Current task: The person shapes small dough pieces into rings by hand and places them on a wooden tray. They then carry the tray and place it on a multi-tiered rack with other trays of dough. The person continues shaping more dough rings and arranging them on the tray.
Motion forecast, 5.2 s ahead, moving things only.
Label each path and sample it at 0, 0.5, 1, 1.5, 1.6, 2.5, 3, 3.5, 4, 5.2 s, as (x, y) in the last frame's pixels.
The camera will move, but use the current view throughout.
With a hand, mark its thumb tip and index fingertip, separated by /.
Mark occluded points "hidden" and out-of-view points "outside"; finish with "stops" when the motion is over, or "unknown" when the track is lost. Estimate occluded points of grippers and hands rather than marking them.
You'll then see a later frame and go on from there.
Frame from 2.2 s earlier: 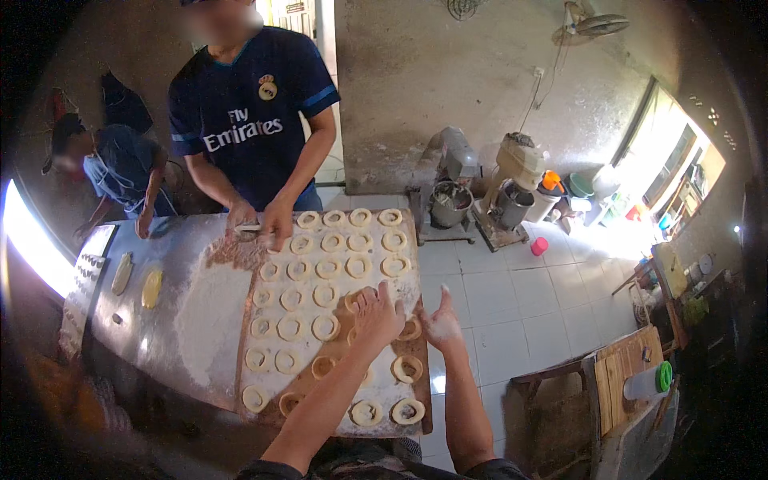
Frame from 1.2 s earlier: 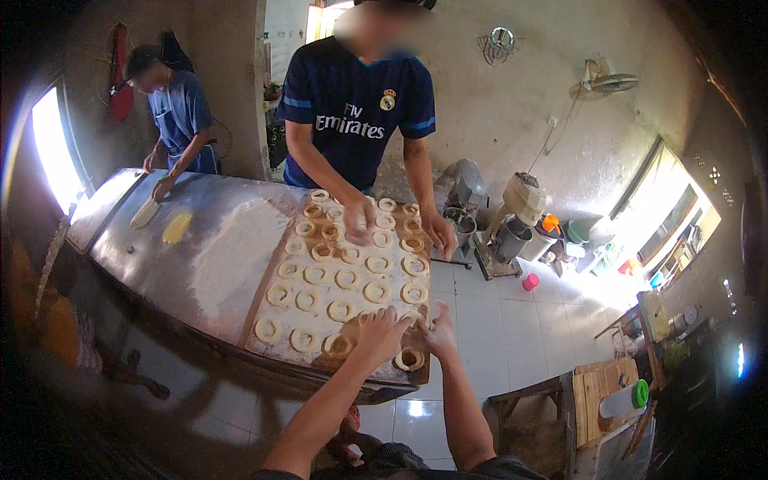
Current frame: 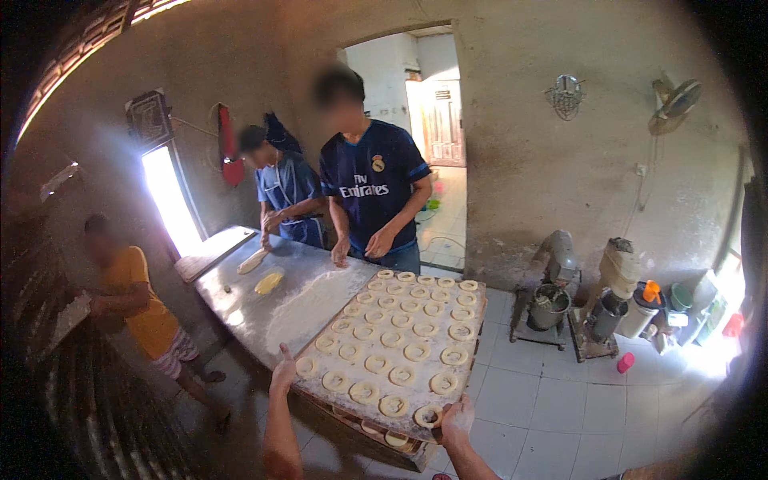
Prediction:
wooden tray of dough rings: (396, 340) (418, 352) (331, 443) (324, 373) (329, 351) (332, 362) outside outside (274, 463) outside
left hand: (285, 346)/(284, 359) (318, 478)/(345, 471) unknown
right hand: (452, 401)/(452, 395) (498, 409)/(497, 399) (502, 376)/(493, 371) (444, 281)/(438, 294) (445, 271)/(437, 278) (450, 256)/(436, 262) (423, 272)/(399, 283) (323, 373)/(317, 385) (356, 289)/(349, 302) (328, 368)/(321, 372)

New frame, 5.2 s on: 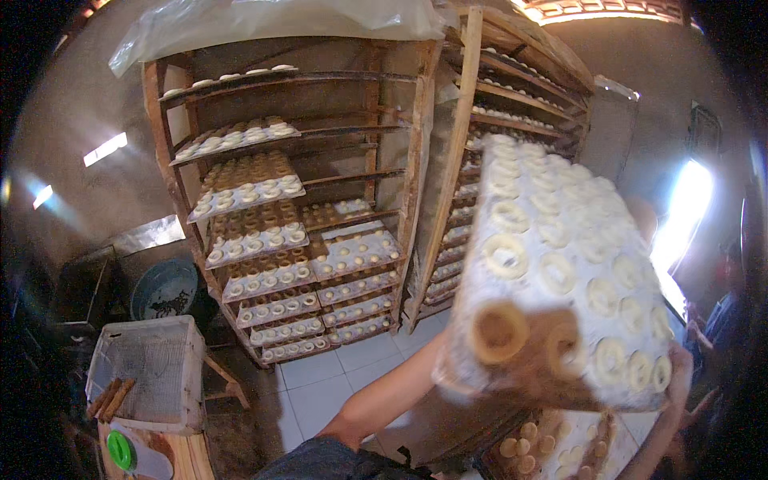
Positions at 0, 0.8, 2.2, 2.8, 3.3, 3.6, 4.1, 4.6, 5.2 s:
wooden tray of dough rings: (564, 270) (454, 53) (373, 71) (387, 72) (357, 69) (350, 66) (386, 63) hidden hidden
small dough piece: hidden hidden hidden hidden hidden hidden hidden (586, 414) (571, 418)
left hand: (551, 287)/(547, 253) (470, 79)/(354, 54) (309, 55)/(334, 62) (295, 86)/(313, 67) (291, 63)/(297, 66) (292, 61)/(302, 64) (319, 103)/(309, 102) (512, 347)/(512, 352) (595, 372)/(600, 376)
right hand: (667, 334)/(658, 334) (586, 134)/(576, 140) (477, 77)/(471, 82) (492, 79)/(485, 73) (444, 74)/(441, 73) (437, 70)/(431, 69) (424, 109)/(416, 107) (590, 411)/(586, 414) (571, 417)/(573, 428)

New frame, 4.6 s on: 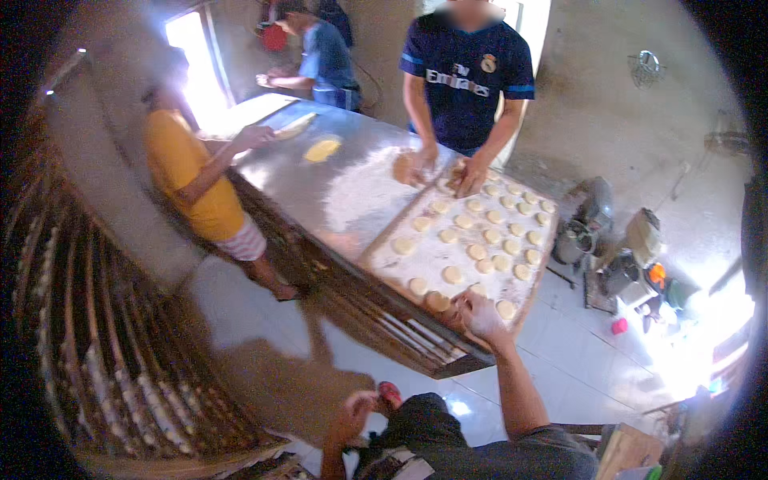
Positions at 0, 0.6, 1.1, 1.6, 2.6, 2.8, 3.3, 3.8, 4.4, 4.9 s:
small dough piece: (462, 305) (471, 313) (359, 197) (342, 171) (360, 174) (374, 195) (383, 207) (382, 211) (383, 218) (381, 254)
small dough piece: (418, 287) (418, 301) (343, 207) hidden hidden hidden (338, 207) stops
left hand: (374, 404)/(373, 398) (416, 300)/(416, 288) (341, 204)/(344, 194) (344, 190)/(347, 190) (355, 185)/(365, 187) (369, 222)/(372, 211) (374, 213)/(377, 204) (384, 219)/(386, 217) (385, 224)/(392, 219) (389, 257)/(394, 237)
right hand: (462, 302)/(459, 302) (475, 330)/(484, 323) (364, 212)/(371, 211) (350, 195)/(362, 187) (373, 185)/(374, 196) (392, 196)/(390, 200) (404, 213)/(408, 206) (392, 214)/(402, 210) (408, 230)/(414, 230) (398, 267)/(433, 265)

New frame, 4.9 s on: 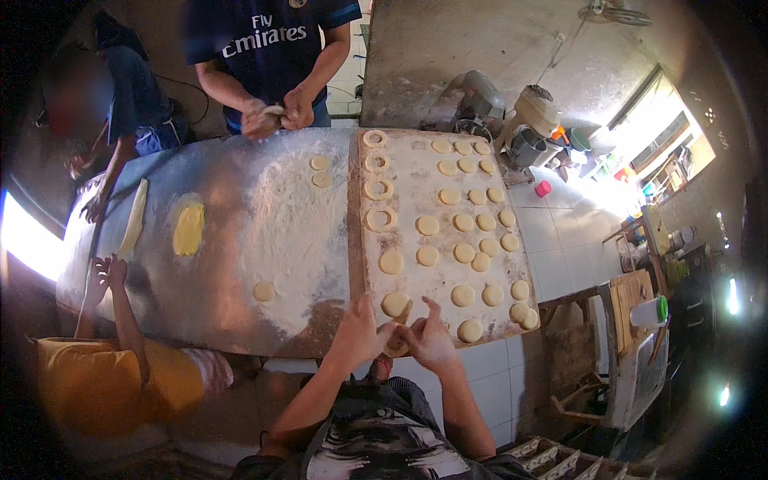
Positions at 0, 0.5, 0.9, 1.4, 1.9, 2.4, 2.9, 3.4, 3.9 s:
small dough piece: (470, 330) (472, 331) (363, 279) (281, 250) (278, 245) (327, 271) (402, 293) (411, 303) (391, 303)
small dough piece: (396, 305) (397, 304) (305, 264) (262, 257) stops
left hand: (387, 324)/(371, 297) (395, 315)/(381, 288) (315, 269)/(307, 257) (282, 260)/(280, 258) (283, 251)/(270, 231) (322, 257)/(323, 248) (387, 278)/(385, 266) (398, 283)/(392, 265) (381, 305)/(372, 263)
right hand: (405, 328)/(431, 298) (466, 332)/(482, 324) (370, 286)/(369, 270) (292, 258)/(299, 248) (294, 245)/(291, 225) (335, 256)/(334, 229) (410, 263)/(404, 246) (423, 283)/(411, 258) (394, 299)/(410, 264)

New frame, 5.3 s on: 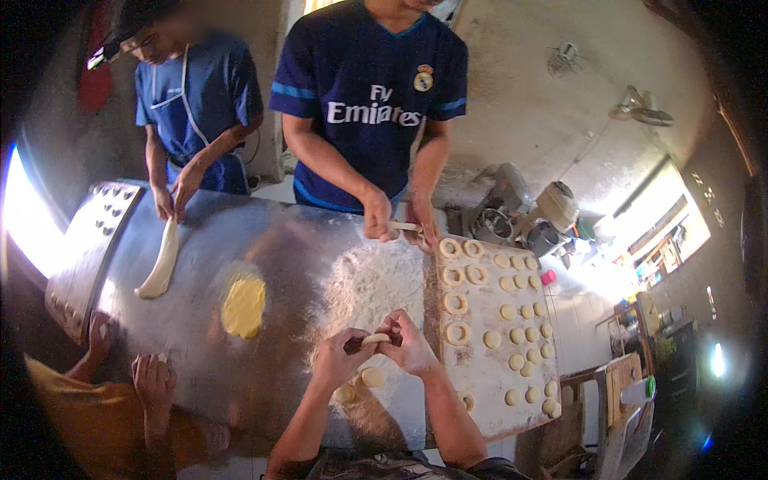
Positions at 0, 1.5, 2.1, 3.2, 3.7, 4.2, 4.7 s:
small dough piece: (376, 340) (452, 372) (453, 366) (459, 382) stops
small dough piece: (512, 397) (512, 397) (512, 397) (387, 323) (390, 337) (405, 354) (493, 394)
left hand: (372, 345)/(365, 336) (438, 349)/(434, 347) (445, 351)/(427, 325) (350, 332)/(349, 317) (383, 344)/(377, 333) (391, 341)/(383, 320) (457, 369)/(459, 362)
right hand: (373, 339)/(379, 326) (491, 366)/(456, 344) (456, 358)/(473, 333) (382, 327)/(386, 320) (390, 328)/(399, 310) (406, 341)/(405, 320) (511, 380)/(481, 359)

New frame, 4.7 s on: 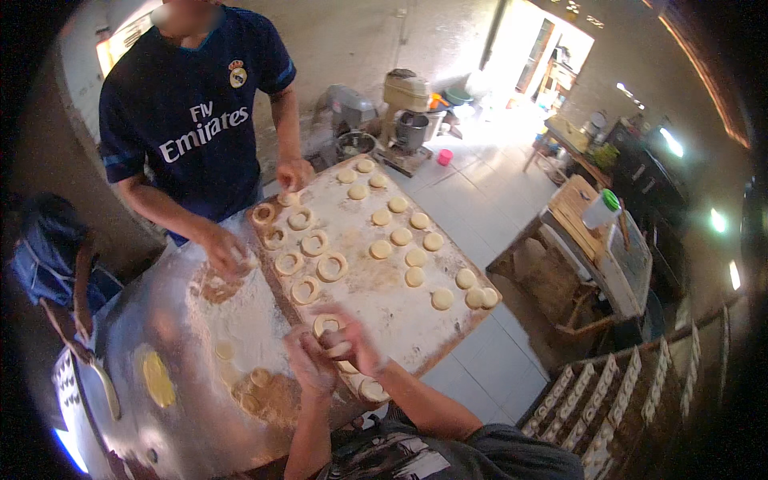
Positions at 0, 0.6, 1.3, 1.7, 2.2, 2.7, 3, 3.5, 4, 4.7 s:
small dough piece: (336, 349) (421, 354) (404, 351) (407, 358) stops
small dough piece: (260, 377) (260, 377) (260, 377) (260, 377) (251, 375) (242, 383) (255, 372) (341, 345) (381, 319) (363, 323)
left hand: (304, 335)/(304, 326) (398, 331)/(385, 317) (397, 357)/(369, 327) (294, 398)/(274, 390) (253, 382)/(248, 376) (237, 375)/(227, 367) (236, 370)/(239, 354) (317, 333)/(313, 329) (363, 308)/(361, 305) (357, 343)/(334, 318)
right hand: (349, 323)/(316, 312) (410, 324)/(397, 299) (407, 353)/(412, 315) (313, 364)/(306, 349) (254, 377)/(247, 358) (253, 383)/(237, 367) (247, 354)/(234, 335) (326, 343)/(310, 304) (376, 293)/(360, 282) (363, 330)/(361, 303)

